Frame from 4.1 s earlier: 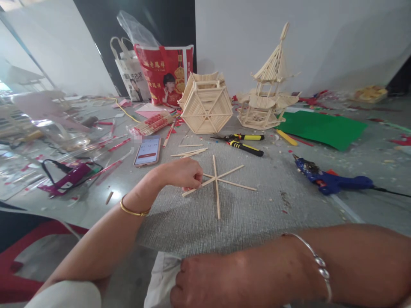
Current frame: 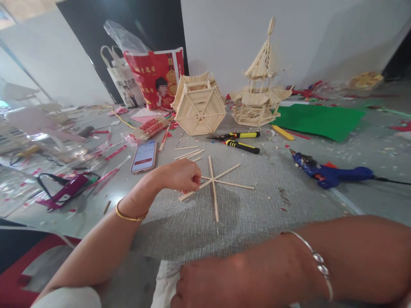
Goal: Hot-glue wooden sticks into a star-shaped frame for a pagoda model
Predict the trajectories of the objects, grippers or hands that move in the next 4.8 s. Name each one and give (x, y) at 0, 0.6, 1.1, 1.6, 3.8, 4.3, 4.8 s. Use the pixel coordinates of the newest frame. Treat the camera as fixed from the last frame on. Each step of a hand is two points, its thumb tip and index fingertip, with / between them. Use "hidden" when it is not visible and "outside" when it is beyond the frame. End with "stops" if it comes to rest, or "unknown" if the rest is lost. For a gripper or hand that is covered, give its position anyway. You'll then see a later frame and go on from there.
left hand: (193, 187)/(194, 192) (194, 188)/(193, 193) (194, 188)/(194, 193) (195, 188)/(194, 193) (181, 152)/(182, 153) (181, 153)/(182, 154) (192, 183)/(192, 186)

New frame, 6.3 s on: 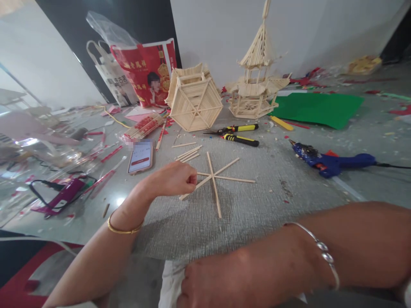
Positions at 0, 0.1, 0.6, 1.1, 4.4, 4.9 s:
wooden stick pagoda model with hexagonal base: (195, 99) (195, 99) (195, 99) (195, 99) (186, 104) (191, 106)
left hand: (189, 186)/(189, 191) (189, 187)/(190, 191) (190, 186)/(193, 191) (191, 186)/(194, 189) (158, 106)/(164, 109) (167, 109)/(172, 112)
right hand: outside outside outside outside (211, 97)/(209, 105) (214, 99)/(213, 106)

